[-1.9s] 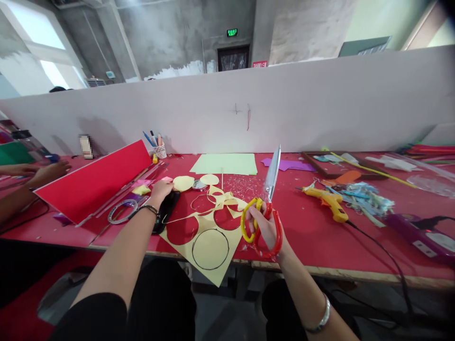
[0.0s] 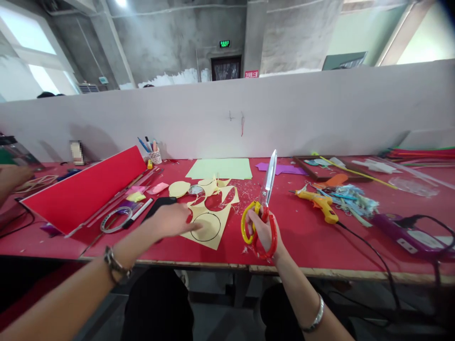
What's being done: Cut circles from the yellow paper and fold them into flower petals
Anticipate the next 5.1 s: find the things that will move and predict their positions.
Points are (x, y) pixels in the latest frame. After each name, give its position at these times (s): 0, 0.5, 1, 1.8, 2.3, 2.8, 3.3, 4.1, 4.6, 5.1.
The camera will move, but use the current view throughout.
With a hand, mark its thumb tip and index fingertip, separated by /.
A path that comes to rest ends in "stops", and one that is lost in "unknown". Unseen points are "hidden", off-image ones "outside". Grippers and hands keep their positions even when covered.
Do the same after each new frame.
scissors with red and yellow handles: (265, 205) (265, 205) (279, 201) (273, 201) (270, 207) (267, 205) (257, 209) (240, 214) (236, 216) (234, 220)
yellow paper sheet with a drawn circle: (208, 219) (210, 215) (229, 197) (231, 209) (230, 212) (223, 198) (220, 185) (188, 175) (181, 175) (191, 176)
left hand: (203, 222)/(190, 221) (206, 228)/(201, 227) (229, 213)/(228, 212) (228, 217)/(230, 225) (224, 212)/(223, 208) (213, 200)/(218, 202) (219, 199)/(210, 204) (201, 189)/(201, 207) (195, 191)/(197, 213) (205, 191)/(208, 203)
right hand: (246, 207)/(250, 222) (246, 208)/(250, 221) (252, 204)/(260, 210) (249, 208)/(260, 214) (247, 215)/(256, 219) (251, 208)/(252, 223) (242, 218)/(240, 222) (237, 229)/(242, 238) (233, 234)/(235, 242) (231, 235)/(235, 244)

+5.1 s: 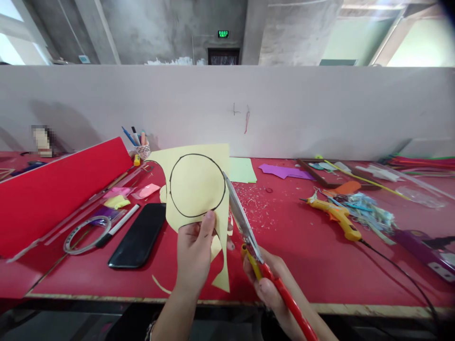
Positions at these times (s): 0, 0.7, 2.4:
yellow paper sheet with a drawn circle: (197, 186) (196, 186) (207, 187)
left hand: (215, 207)/(216, 221) (219, 211)/(221, 243) (225, 217)/(231, 246)
right hand: (256, 278)/(254, 281) (256, 271)/(257, 284) (267, 286)/(238, 257)

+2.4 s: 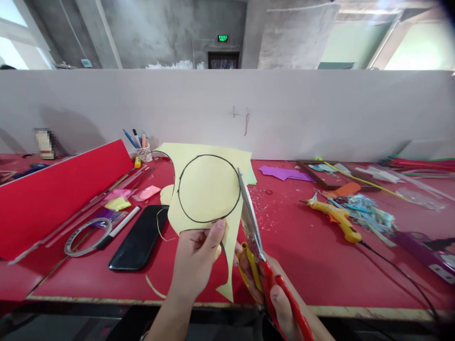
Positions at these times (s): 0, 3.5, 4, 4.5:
yellow paper sheet with a drawn circle: (208, 189) hidden (206, 199) (207, 200)
right hand: (268, 287)/(239, 259) (276, 285)/(255, 292) (270, 284)/(246, 281) (272, 281)/(255, 286)

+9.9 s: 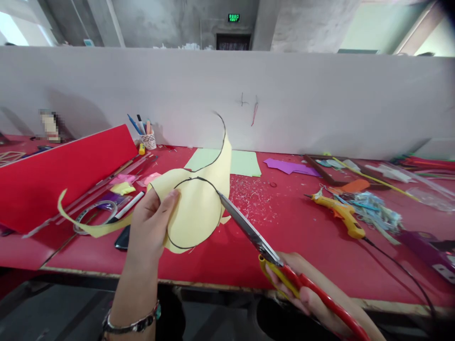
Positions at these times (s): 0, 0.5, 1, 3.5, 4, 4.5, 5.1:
yellow paper sheet with a drawn circle: (195, 207) (200, 212) (202, 213) hidden (196, 217) (203, 220) (199, 223)

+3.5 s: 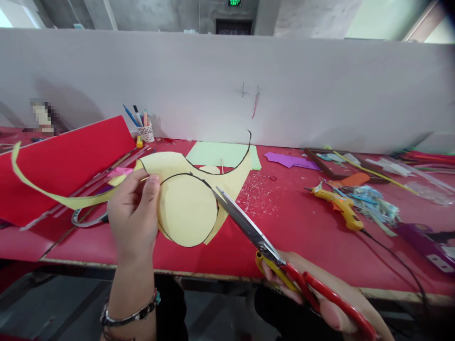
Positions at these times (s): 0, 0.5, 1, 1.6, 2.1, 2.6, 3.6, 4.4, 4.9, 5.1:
scissors with red and yellow handles: hidden (270, 253) (270, 250) (270, 251) (268, 249) (269, 228) (255, 246) (260, 247) (264, 249) (265, 249)
yellow paper sheet with a drawn circle: hidden (195, 209) (202, 212) (199, 215) (196, 215) (218, 181) (178, 185) (182, 193) (191, 202) (193, 200)

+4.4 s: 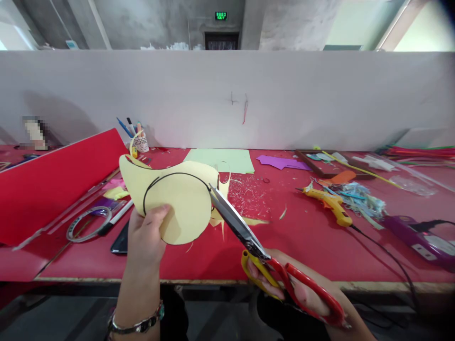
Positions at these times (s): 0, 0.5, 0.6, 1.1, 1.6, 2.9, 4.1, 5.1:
scissors with red and yellow handles: (253, 249) (256, 250) (257, 250) (257, 245) (260, 246) (260, 243) (258, 240) (259, 239)
yellow paper sheet with a drawn circle: (176, 202) (186, 209) (187, 208) (189, 206) (189, 206) (192, 203) stops
left hand: (168, 200)/(166, 201) (171, 211)/(166, 193) (170, 210)/(164, 194) (176, 211)/(176, 205) (171, 209)/(166, 206) (182, 195)/(179, 195) (184, 195)/(184, 204) (178, 199)/(176, 205)

